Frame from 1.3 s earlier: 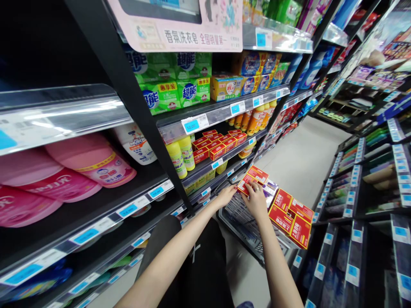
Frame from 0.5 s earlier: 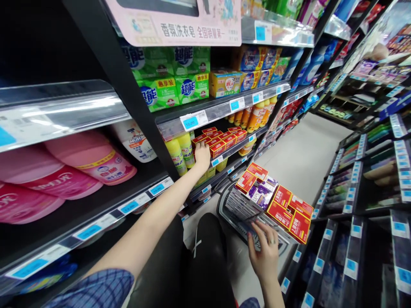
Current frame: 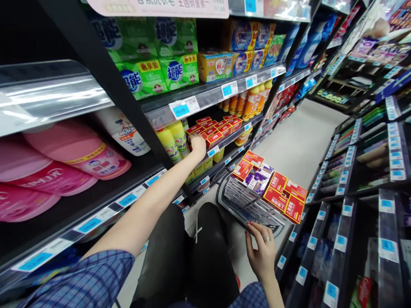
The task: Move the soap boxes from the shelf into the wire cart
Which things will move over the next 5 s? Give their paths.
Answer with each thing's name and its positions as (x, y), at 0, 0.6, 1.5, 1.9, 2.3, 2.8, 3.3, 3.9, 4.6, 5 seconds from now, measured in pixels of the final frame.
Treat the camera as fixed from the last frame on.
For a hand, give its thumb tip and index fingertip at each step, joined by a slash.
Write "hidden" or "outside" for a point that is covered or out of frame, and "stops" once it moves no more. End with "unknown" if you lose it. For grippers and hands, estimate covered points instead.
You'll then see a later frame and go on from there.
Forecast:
red soap box: (197, 139) (232, 192) (285, 226) (272, 186) (258, 182) stops
red soap box: (214, 138) (214, 138) (214, 138) (214, 138) (214, 138) (214, 138) (214, 138) (213, 138) (211, 138) (243, 202)
left hand: (200, 139)/(197, 137) (235, 196)/(228, 182) (235, 227)/(245, 210) (225, 175)/(228, 170) (233, 173)/(236, 169) (233, 174)/(236, 170) (232, 173)/(234, 170) (212, 143)/(206, 135) (207, 148)/(205, 140) (230, 214)/(225, 201)
right hand: (249, 233)/(247, 226) (255, 214)/(257, 200) (296, 239)/(271, 199) (270, 196)/(277, 179) (261, 191)/(263, 177) (258, 189)/(261, 175) (257, 191)/(263, 174) (281, 242)/(285, 230) (278, 242)/(279, 230) (231, 221)/(268, 194)

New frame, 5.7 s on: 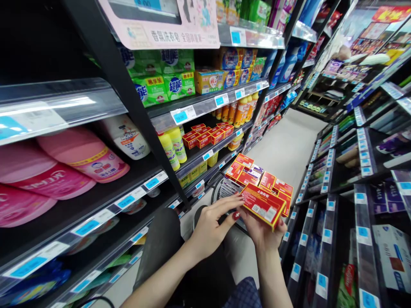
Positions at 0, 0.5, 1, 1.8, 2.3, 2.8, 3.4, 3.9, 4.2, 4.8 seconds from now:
red soap box: (263, 205) (280, 174) (259, 169) stops
red soap box: (204, 139) (204, 139) (204, 139) (204, 139) (204, 137) (204, 138) (231, 174) (228, 206) (231, 215) (234, 222)
left hand: (237, 214)/(247, 203) (222, 180)/(225, 177) (226, 174)/(227, 172) (228, 175)/(230, 172) (208, 147)/(205, 139) (206, 141)/(202, 138) (227, 174)/(223, 174) (223, 194)/(227, 197) (227, 198)/(236, 199) (229, 231)/(231, 205)
right hand: (279, 217)/(260, 191) (274, 179)/(284, 165) (257, 175)/(261, 160) (258, 168)/(258, 162) (285, 175)/(286, 169) (295, 238)/(294, 232) (243, 205)/(261, 180) (238, 217)/(241, 192) (225, 228)/(237, 203) (237, 237)/(237, 213)

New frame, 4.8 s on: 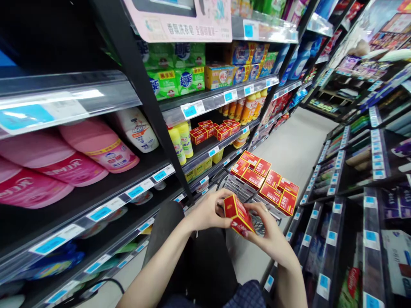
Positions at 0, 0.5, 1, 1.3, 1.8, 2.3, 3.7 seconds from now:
red soap box: (240, 216) (300, 198) (275, 180) (275, 180) (274, 184) (274, 185) (271, 188)
left hand: (235, 224)/(237, 199) (230, 180)/(228, 174) (237, 175)/(235, 166) (237, 175)/(235, 167) (237, 175)/(235, 167) (237, 175)/(234, 167) (237, 158)/(241, 163)
right hand: (242, 231)/(242, 208) (292, 197)/(306, 185) (269, 180)/(280, 179) (271, 179)/(279, 179) (273, 183)/(279, 179) (272, 186)/(278, 180) (301, 194)/(291, 194)

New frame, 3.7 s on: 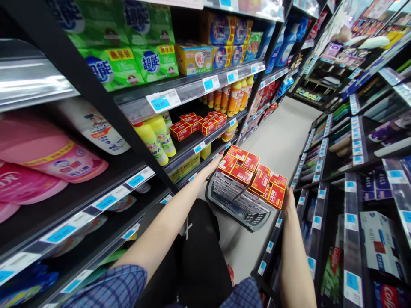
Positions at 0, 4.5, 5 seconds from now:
left hand: (224, 153)/(229, 157) (226, 168)/(225, 171) (226, 166)/(227, 169)

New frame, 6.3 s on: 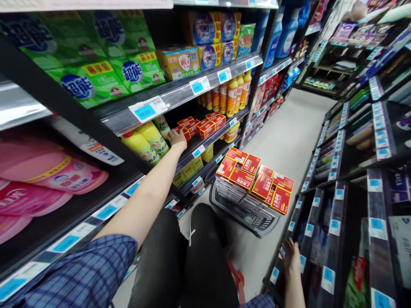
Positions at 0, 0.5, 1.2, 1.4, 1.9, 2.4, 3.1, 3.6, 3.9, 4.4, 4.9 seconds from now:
red soap box: (182, 135) (180, 133) (219, 268) (209, 284) outside (300, 198) (273, 172) stops
left hand: (186, 140)/(180, 131) (187, 140)/(177, 134) (215, 273)/(212, 260) (191, 292)/(218, 269) outside/(203, 289) (227, 255)/(231, 233) (256, 212)/(260, 198) (257, 212)/(259, 198) (251, 208)/(259, 199) (185, 130)/(181, 125) (177, 134)/(175, 133)
right hand: (296, 241)/(289, 238) (303, 243)/(296, 241) (210, 291)/(230, 250) outside/(229, 259) outside/(227, 260) (293, 202)/(304, 187) (277, 181)/(278, 166) (277, 181)/(276, 166) (280, 181)/(280, 164) (303, 243)/(299, 224) (296, 268)/(295, 248)

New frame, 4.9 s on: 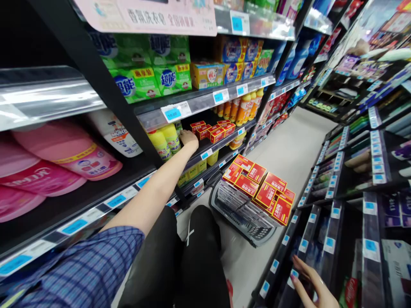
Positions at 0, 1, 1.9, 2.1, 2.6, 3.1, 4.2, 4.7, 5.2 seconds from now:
red soap box: (190, 136) (233, 239) (287, 213) (284, 209) (282, 208) (283, 209) stops
left hand: (190, 135)/(187, 134) (215, 234)/(220, 228) (215, 185)/(214, 179) (222, 178)/(222, 172) (225, 179)/(225, 173) (226, 179)/(226, 172) (221, 170)/(220, 167) (206, 138)/(201, 128) (203, 134)/(197, 131)
right hand: (293, 277)/(292, 258) (244, 240)/(241, 234) (289, 226)/(294, 211) (285, 222)/(289, 209) (285, 220)/(288, 206) (283, 221)/(288, 207) (295, 218)/(299, 207) unknown

